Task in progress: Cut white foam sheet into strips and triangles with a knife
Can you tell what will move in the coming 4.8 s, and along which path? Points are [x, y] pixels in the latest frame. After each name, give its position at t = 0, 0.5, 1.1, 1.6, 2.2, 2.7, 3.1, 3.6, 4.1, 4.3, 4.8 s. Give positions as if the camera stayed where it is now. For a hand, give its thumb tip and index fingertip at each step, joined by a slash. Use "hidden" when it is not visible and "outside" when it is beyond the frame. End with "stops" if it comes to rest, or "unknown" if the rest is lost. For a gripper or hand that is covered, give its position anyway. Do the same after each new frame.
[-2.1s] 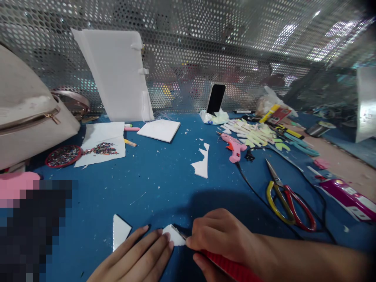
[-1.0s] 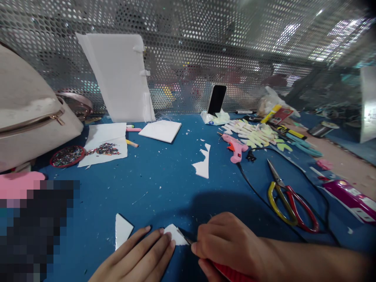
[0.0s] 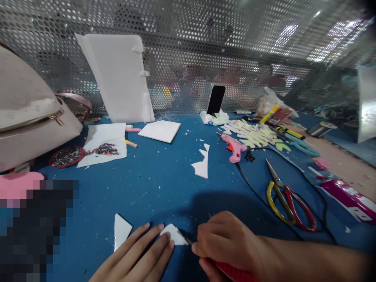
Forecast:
red utility knife: [229, 270] [231, 277] [231, 279] [231, 276] outside [241, 268] [228, 254] [226, 256] [227, 263] [228, 266] [232, 269]
left hand: outside/[174, 245] outside/[176, 248] outside/[177, 247] outside/[176, 246] [160, 278]/[177, 249] [160, 278]/[177, 249] [159, 272]/[176, 248] [157, 274]/[175, 249] [158, 278]/[176, 250] [158, 277]/[176, 248] outside/[177, 247]
right hand: [201, 254]/[203, 266] [201, 259]/[211, 274] [207, 255]/[214, 276] [207, 255]/[216, 274] [208, 264]/outside [210, 255]/[206, 259] [198, 248]/[191, 243] [196, 247]/[188, 247] [194, 253]/[190, 255] [197, 253]/[192, 258] [200, 254]/[199, 264]

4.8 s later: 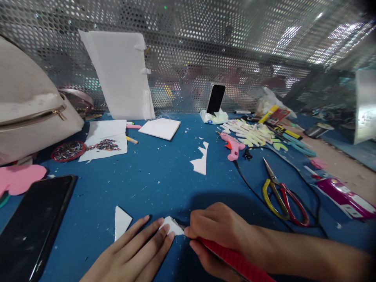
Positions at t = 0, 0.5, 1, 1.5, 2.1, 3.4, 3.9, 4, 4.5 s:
red utility knife: [226, 255] [226, 261] [227, 268] [242, 270] [266, 255] [198, 196] stops
white foam triangle piece: [173, 226] [173, 226] [173, 226] [172, 228] [172, 232] [159, 242] [160, 252] stops
left hand: [160, 271]/[175, 238] [162, 272]/[175, 238] [159, 272]/[175, 239] outside/[177, 241] [163, 242]/[169, 218] [154, 234]/[152, 250] [158, 244]/[151, 263] stops
right hand: [196, 242]/[196, 251] [200, 247]/[210, 259] [201, 248]/[214, 265] [209, 257]/[217, 268] [212, 231]/[202, 228] [160, 249]/[164, 246] [165, 262]/[171, 256] [166, 263]/[172, 256] [165, 259]/[169, 256]

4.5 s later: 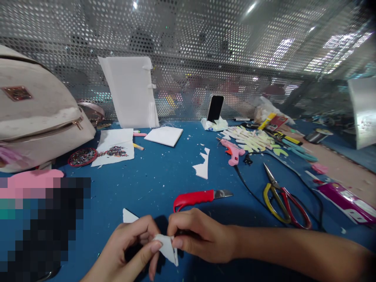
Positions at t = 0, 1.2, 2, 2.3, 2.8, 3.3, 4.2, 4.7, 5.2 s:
white foam triangle piece: [167, 248] [168, 254] [166, 245] [166, 244] [164, 240] [163, 238] [165, 236] [170, 250] [170, 253]
small white foam scrap: hidden hidden hidden hidden [177, 246] [173, 239] [182, 210] [177, 235] [179, 244]
left hand: [163, 238]/[157, 257] [164, 246]/[161, 264] [163, 237]/[161, 253] [163, 238]/[161, 251] [161, 234]/[159, 248] [159, 231]/[159, 244] [162, 232]/[157, 247] [167, 242]/[160, 259] [167, 253]/[161, 269]
right hand: [172, 249]/[175, 250] [175, 258]/[180, 258] [172, 252]/[172, 249] [173, 244]/[176, 247] [176, 238]/[177, 243] [174, 249]/[178, 252] [179, 217]/[183, 227] [176, 245]/[179, 249] [182, 250]/[184, 252]

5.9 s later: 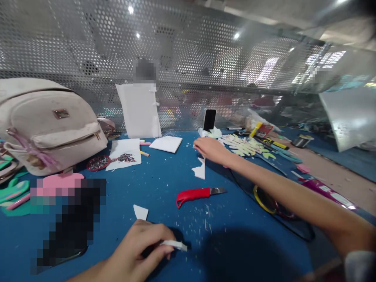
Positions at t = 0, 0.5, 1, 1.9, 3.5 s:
white foam triangle piece: [175, 245] [175, 244] [175, 242] [144, 179] hidden
scissors with yellow and red handles: [271, 202] [270, 197] [269, 192] [261, 177] [261, 177]
left hand: [171, 246]/[174, 256] [172, 243]/[177, 252] [173, 242]/[177, 250] [144, 179]/[140, 191] unknown
right hand: [197, 151]/[195, 153] [240, 195]/[230, 173] [271, 208]/[266, 188] [174, 267]/[154, 247] [128, 254]/[127, 259]

